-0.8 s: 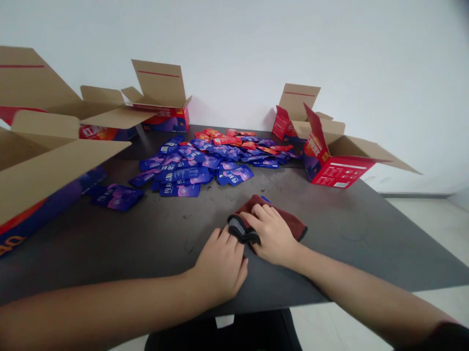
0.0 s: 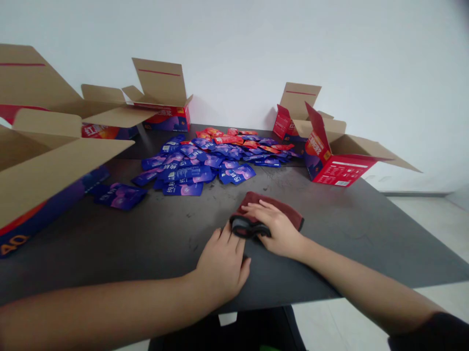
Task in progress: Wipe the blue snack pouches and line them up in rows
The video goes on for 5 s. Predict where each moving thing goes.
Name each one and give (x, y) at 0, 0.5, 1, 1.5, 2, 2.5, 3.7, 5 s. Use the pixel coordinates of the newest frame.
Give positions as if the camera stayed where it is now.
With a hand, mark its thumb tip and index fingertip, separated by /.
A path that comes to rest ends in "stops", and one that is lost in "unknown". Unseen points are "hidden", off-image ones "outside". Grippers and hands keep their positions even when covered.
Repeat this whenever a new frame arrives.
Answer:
folded brown cloth: (267, 214) (282, 200) (270, 206) (273, 203) (265, 213) (272, 202) (277, 200) (279, 199)
blue snack pouch: (256, 209) (250, 215) (250, 225) (249, 224) (250, 223) (250, 223) (249, 219) (249, 218)
right hand: (264, 226)/(246, 210) (266, 216)/(254, 199) (265, 221)/(247, 206) (264, 221)/(247, 206) (262, 228)/(244, 211) (265, 221)/(249, 205) (267, 219)/(249, 204) (269, 219)/(251, 203)

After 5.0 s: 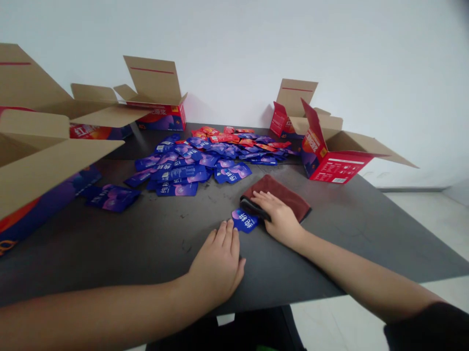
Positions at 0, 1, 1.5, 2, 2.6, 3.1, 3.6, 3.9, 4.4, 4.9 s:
folded brown cloth: (276, 199) (261, 211) (277, 195) (260, 211) (266, 204) (267, 200) (276, 197) (278, 196) (264, 207) (264, 201)
blue snack pouch: (245, 218) (246, 217) (247, 216) (245, 222) (242, 229) (244, 224) (245, 218) (246, 217) (244, 221) (243, 226)
right hand: (266, 219)/(247, 204) (263, 225)/(241, 209) (265, 221)/(245, 204) (263, 228)/(239, 213) (261, 225)/(241, 208) (264, 225)/(242, 209) (265, 220)/(247, 202) (265, 220)/(247, 202) (264, 228)/(242, 209) (264, 227)/(242, 210)

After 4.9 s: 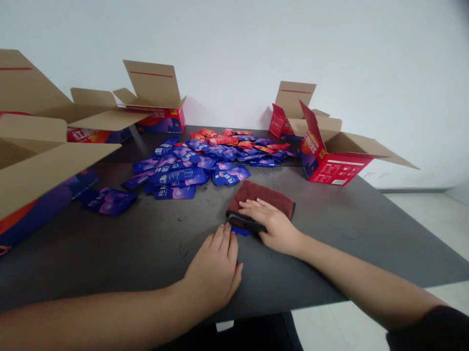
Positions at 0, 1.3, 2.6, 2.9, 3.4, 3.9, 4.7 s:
folded brown cloth: (261, 205) (256, 213) (296, 187) (296, 187) (291, 183) (284, 180) (266, 199)
blue snack pouch: (240, 230) hidden (253, 200) (251, 214) (257, 214) (256, 214) (245, 220)
left hand: (241, 263)/(236, 237) (241, 264)/(236, 237) (241, 260)/(248, 223) (241, 260)/(245, 225) (238, 257)/(247, 226) (237, 246)/(242, 222) (240, 257)/(240, 235)
right hand: (262, 231)/(239, 213) (262, 232)/(237, 215) (268, 209)/(262, 209) (272, 215)/(265, 217) (280, 197)/(287, 178) (287, 195)/(279, 179) (265, 224)/(245, 206)

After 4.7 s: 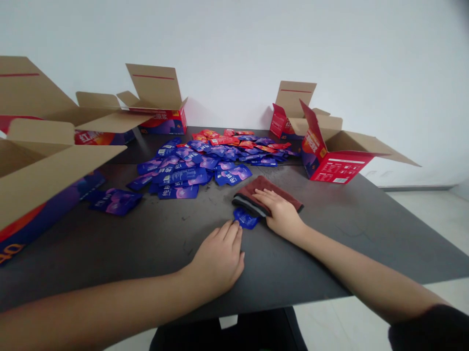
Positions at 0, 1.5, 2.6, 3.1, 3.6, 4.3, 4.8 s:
folded brown cloth: (267, 198) (255, 217) (256, 210) (259, 208) (263, 206) (255, 219) (282, 181)
blue snack pouch: (246, 218) hidden hidden hidden (241, 226) (257, 198) (254, 205)
left hand: (242, 255)/(242, 234) (242, 255)/(243, 238) (252, 269)/(244, 235) (243, 257)/(241, 237) (240, 256)/(238, 237) (238, 255)/(235, 237) (257, 242)/(253, 214)
right hand: (266, 222)/(247, 205) (257, 227)/(243, 218) (261, 223)/(243, 209) (263, 225)/(245, 212) (265, 226)/(248, 209) (263, 230)/(245, 214) (285, 192)/(277, 185)

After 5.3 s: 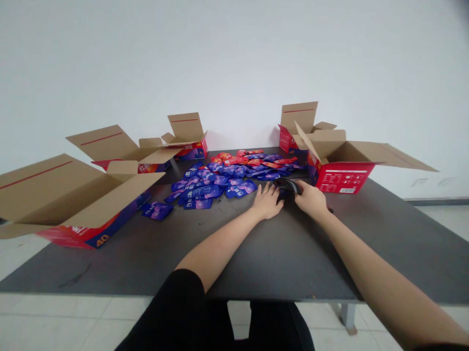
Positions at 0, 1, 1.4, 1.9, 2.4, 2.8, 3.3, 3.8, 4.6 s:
folded brown cloth: (292, 188) (286, 194) (284, 195) (288, 191) (252, 218) (259, 213) (263, 209) (252, 227) (269, 207)
blue snack pouch: (262, 203) (278, 188) stops
blue snack pouch: hidden (217, 178) (235, 161) (269, 232) (259, 233) (253, 234) (252, 228) (263, 209) (252, 224)
left hand: (282, 200)/(279, 187) (227, 184)/(224, 179) (237, 166)/(239, 162) (269, 241)/(267, 220) (259, 254)/(248, 236) (258, 263)/(252, 240) (255, 261)/(249, 237) (255, 260)/(250, 242) (253, 259)/(248, 231)
right hand: (297, 193)/(293, 185) (290, 203)/(284, 193) (291, 201)/(286, 193) (294, 199)/(288, 192) (258, 230)/(241, 216) (262, 227)/(247, 214) (266, 231)/(250, 217) (262, 233)/(247, 219) (267, 218)/(259, 212)

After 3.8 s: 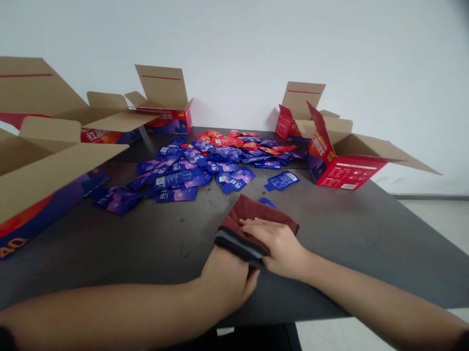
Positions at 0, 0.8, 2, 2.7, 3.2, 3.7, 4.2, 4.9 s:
folded brown cloth: (255, 226) (274, 202) (258, 224) (261, 223) (279, 200) (261, 217) (274, 202) (273, 204)
blue snack pouch: (267, 204) (253, 222) (269, 202) (260, 213) (254, 222) (252, 223) (251, 224) (248, 227)
left hand: (258, 268)/(248, 242) (256, 267)/(248, 230) (255, 266)/(247, 242) (253, 265)/(246, 240) (253, 264)/(245, 233) (250, 262)/(245, 237) (249, 263)/(241, 234) (247, 262)/(237, 237)
right hand: (267, 234)/(248, 217) (272, 215)/(261, 207) (267, 234)/(248, 215) (270, 236)/(248, 217) (272, 225)/(254, 206) (268, 231)/(249, 215) stops

